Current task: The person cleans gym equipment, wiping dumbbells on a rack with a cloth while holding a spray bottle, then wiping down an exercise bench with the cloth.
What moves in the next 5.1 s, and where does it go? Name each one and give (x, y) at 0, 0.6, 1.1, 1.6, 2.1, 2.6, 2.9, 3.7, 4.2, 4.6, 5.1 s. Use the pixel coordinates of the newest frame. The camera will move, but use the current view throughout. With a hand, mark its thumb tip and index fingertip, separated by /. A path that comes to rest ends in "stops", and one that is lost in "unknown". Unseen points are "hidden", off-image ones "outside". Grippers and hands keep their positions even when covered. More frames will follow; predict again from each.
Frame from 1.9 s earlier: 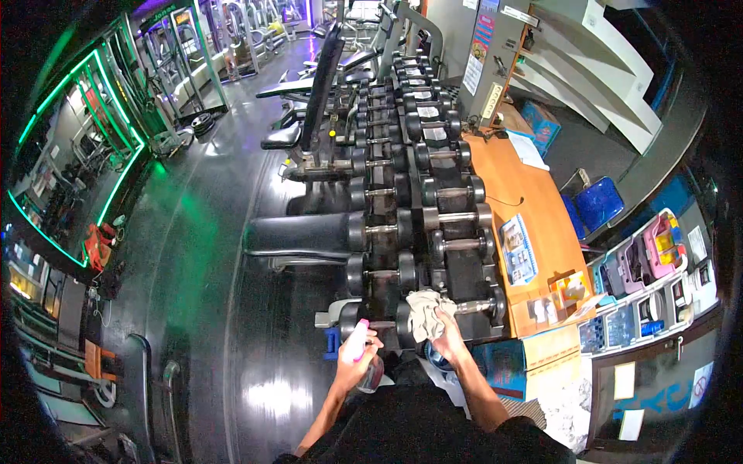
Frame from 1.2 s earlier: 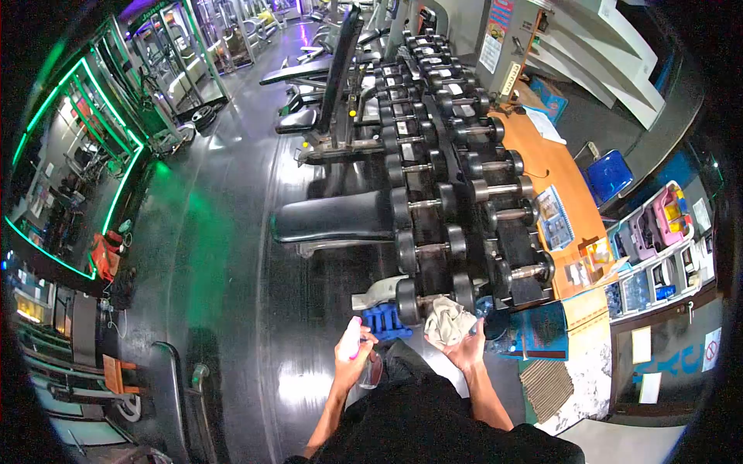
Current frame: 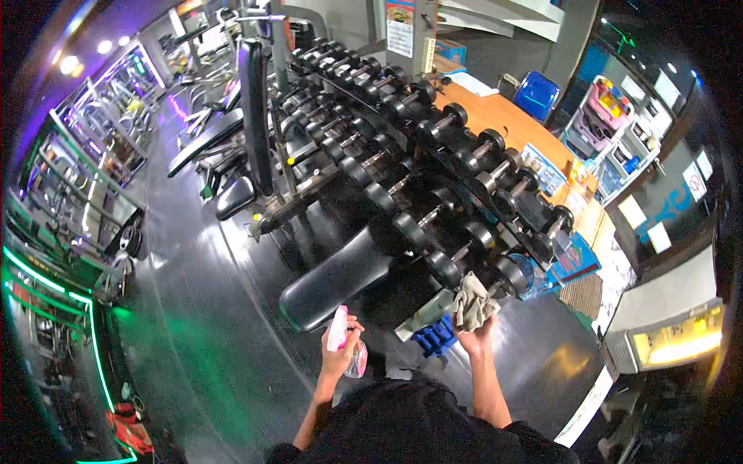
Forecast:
clear spray bottle with pink nozzle: (346, 342) (349, 313) (401, 255) (466, 243) (500, 242) (479, 294) (454, 309) (466, 246) (489, 217) (498, 196) (491, 172)
beige cleaning cloth: (472, 303) (455, 308) (484, 290) (504, 335) (487, 345) (400, 383) (366, 388) (414, 369) (491, 318) (514, 284) (538, 200)
left hand: (357, 327)/(353, 315) (363, 302)/(363, 289) (416, 250)/(421, 239) (479, 251)/(485, 249) (507, 256)/(513, 261) (480, 311)/(486, 320) (456, 325)/(461, 335) (474, 259)/(484, 264) (500, 227)/(508, 228) (509, 204)/(515, 204) (503, 177)/(505, 174)
right hand: (489, 298)/(476, 288) (473, 308)/(459, 294) (502, 295)/(489, 279) (512, 343)/(507, 324) (486, 367)/(501, 349) (387, 399)/(411, 397) (352, 403)/(375, 404) (412, 381)/(423, 368) (493, 336)/(503, 322) (520, 296)/(522, 283) (543, 201)/(545, 203)

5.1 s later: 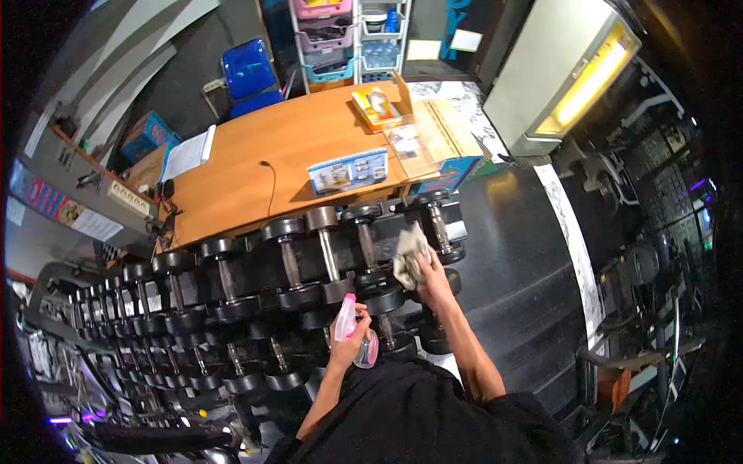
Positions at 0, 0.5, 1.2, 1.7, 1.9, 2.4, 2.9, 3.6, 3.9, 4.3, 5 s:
clear spray bottle with pink nozzle: (353, 331) (336, 321) (331, 325) (342, 342) (354, 337) (357, 336) (344, 346) (347, 343) (343, 339) (336, 346) (337, 338)
beige cleaning cloth: (410, 255) (362, 242) (357, 242) (367, 254) (409, 273) (367, 282) (377, 270) (380, 278) (382, 312) (377, 289) (354, 257)
left hand: (368, 316)/(364, 304) (346, 304)/(341, 294) (342, 308)/(335, 297) (359, 325)/(356, 317) (372, 322)/(369, 320) (374, 323)/(369, 319) (358, 328)/(354, 323) (361, 325)/(358, 320) (356, 321)/(353, 315) (347, 326)/(345, 319) (348, 318)/(345, 313)
right hand: (419, 253)/(417, 242) (381, 255)/(369, 239) (363, 247)/(351, 238) (381, 245)/(378, 244) (428, 261)/(420, 255) (373, 287)/(368, 271) (387, 274)/(385, 261) (388, 290)/(385, 276) (398, 293)/(390, 291) (384, 272)/(374, 268) (369, 274)/(364, 259)

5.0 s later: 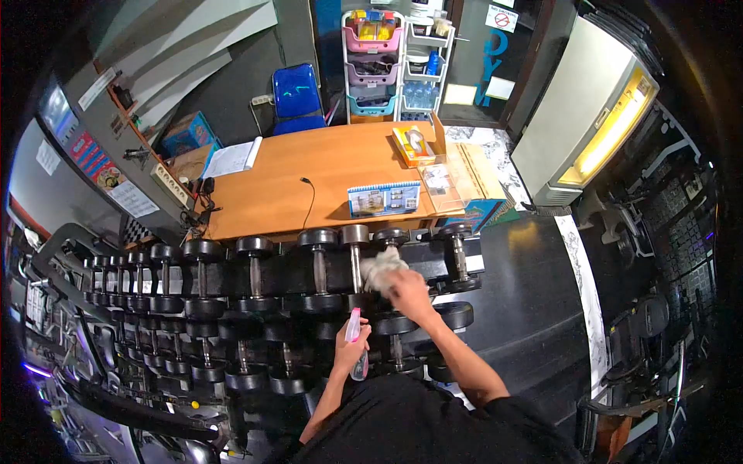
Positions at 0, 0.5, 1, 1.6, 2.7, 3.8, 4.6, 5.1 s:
clear spray bottle with pink nozzle: (355, 341) (350, 346) (354, 348) (366, 360) (388, 373) (375, 406) (375, 397) (369, 394)
beige cleaning cloth: (382, 270) (384, 292) (430, 308) (419, 298) (439, 370) (375, 324) (392, 317) hidden
left hand: (369, 324)/(367, 319) (362, 328)/(359, 323) (369, 333)/(366, 328) (385, 350)/(382, 344) (400, 361)/(397, 361) (384, 400)/(382, 397) (386, 391)/(384, 388) (379, 388)/(377, 385)
right hand: (393, 288)/(391, 273) (392, 313)/(378, 306) (428, 316)/(434, 305) (415, 308)/(420, 297) (456, 355)/(443, 352) (377, 337)/(372, 332) (373, 327)/(367, 319) (407, 305)/(410, 302)

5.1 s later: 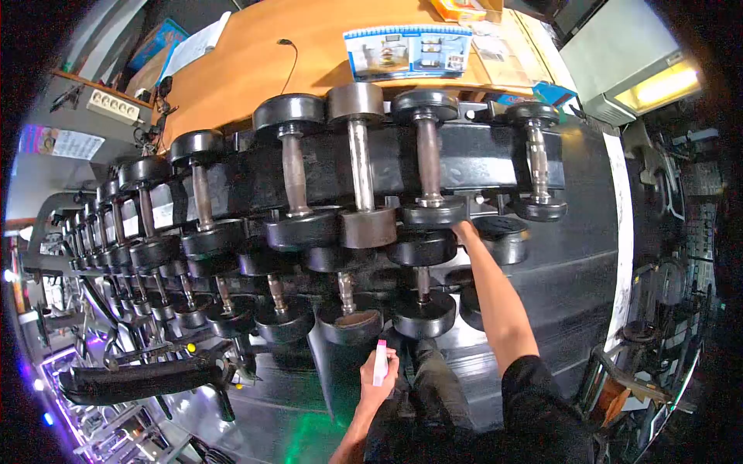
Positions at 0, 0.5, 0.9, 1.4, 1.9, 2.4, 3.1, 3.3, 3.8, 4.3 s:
clear spray bottle with pink nozzle: (381, 364) (369, 369) (376, 370) (381, 373) (386, 376) (384, 378) (399, 371) (416, 349) (427, 336) (415, 332)
beige cleaning cloth: hidden hidden hidden hidden hidden hidden (415, 236) (425, 252) (447, 274) (443, 267)
left hand: (395, 356)/(392, 351) (383, 359)/(380, 355) (392, 360)/(388, 356) (396, 364)/(393, 359) (402, 367)/(398, 363) (400, 369)/(396, 363) (416, 362)/(413, 357) (431, 341)/(429, 337) (443, 322)/(443, 308) (428, 313)/(430, 302)
right hand: (439, 215)/(443, 210) (424, 200)/(431, 194) (414, 197)/(421, 190) (418, 194)/(426, 188) (407, 207)/(409, 201) (433, 220)/(432, 216) (431, 241)/(426, 230) (442, 270)/(435, 257) (458, 264)/(449, 260) (452, 250)/(443, 244)

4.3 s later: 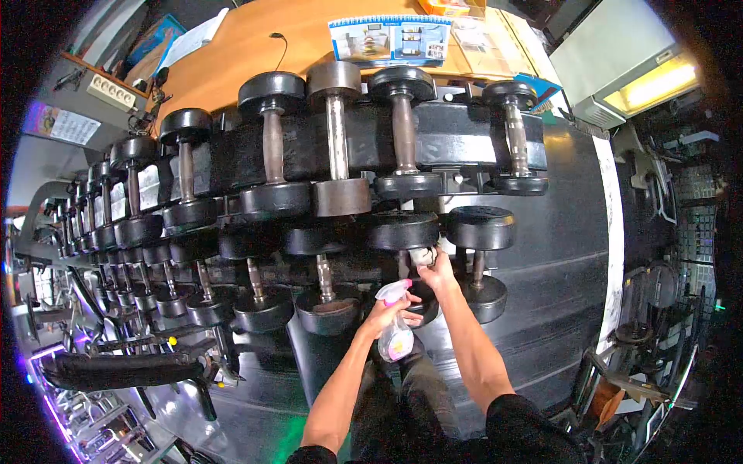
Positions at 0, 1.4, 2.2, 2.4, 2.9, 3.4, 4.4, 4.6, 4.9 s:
clear spray bottle with pink nozzle: (395, 319) (359, 365) (374, 380) (379, 381) (374, 380) (369, 375) (392, 332) (393, 340) (384, 350)
beige cleaning cloth: (425, 255) (381, 260) (377, 261) (370, 273) (424, 264) (393, 241) (460, 313) (437, 283) (391, 269)
left hand: (408, 299)/(411, 288) (371, 355)/(367, 350) (387, 377)/(385, 370) (391, 379)/(391, 370) (384, 378)/(384, 365) (378, 368)/(378, 357) (404, 326)/(401, 323) (405, 335)/(402, 330) (398, 344)/(395, 338)
right hand: (434, 238)/(425, 231) (395, 251)/(386, 244) (388, 247)/(375, 243) (379, 261)/(366, 258) (431, 257)/(425, 248) (409, 264)/(399, 255) (478, 310)/(463, 296) (442, 284)/(437, 272) (401, 280)/(390, 269)

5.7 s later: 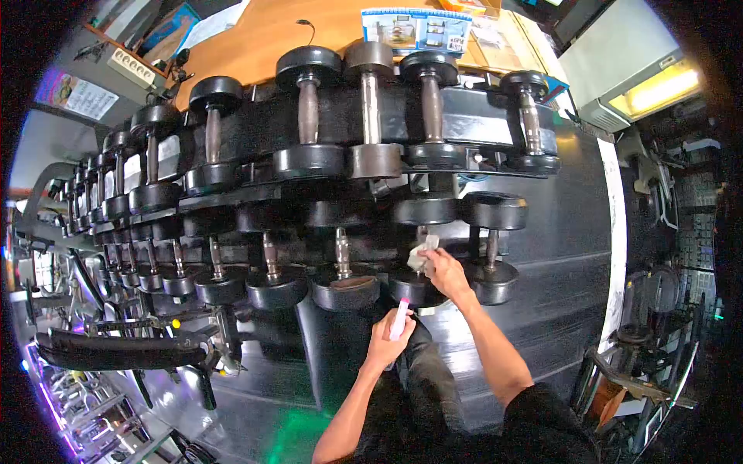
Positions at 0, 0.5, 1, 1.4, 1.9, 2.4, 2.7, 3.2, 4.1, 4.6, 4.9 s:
clear spray bottle with pink nozzle: (398, 324) (394, 324) (375, 327) (367, 331) (363, 335) (365, 339) (358, 341) (363, 349) (381, 359) (407, 380) (407, 386)
beige cleaning cloth: (423, 255) (377, 260) (413, 274) (433, 261) (371, 261) (393, 276) (468, 256) (422, 254) (433, 299) (432, 298) (421, 298)
left hand: (414, 318)/(410, 310) (410, 320)/(406, 312) (390, 324)/(386, 316) (381, 328)/(378, 321) (379, 332)/(375, 326) (379, 336)/(375, 331) (372, 338)/(368, 334) (378, 345)/(375, 338) (396, 354)/(391, 347) (423, 368)/(418, 361) (422, 374)/(417, 366)
right hand: (427, 266)/(423, 250) (381, 264)/(383, 256) (430, 274)/(430, 266) (435, 258)/(437, 253) (394, 264)/(395, 262) (413, 279)/(413, 269) (468, 258)/(474, 253) (434, 260)/(435, 251) (437, 294)/(433, 284) (449, 305)/(438, 296) (426, 307)/(426, 287)

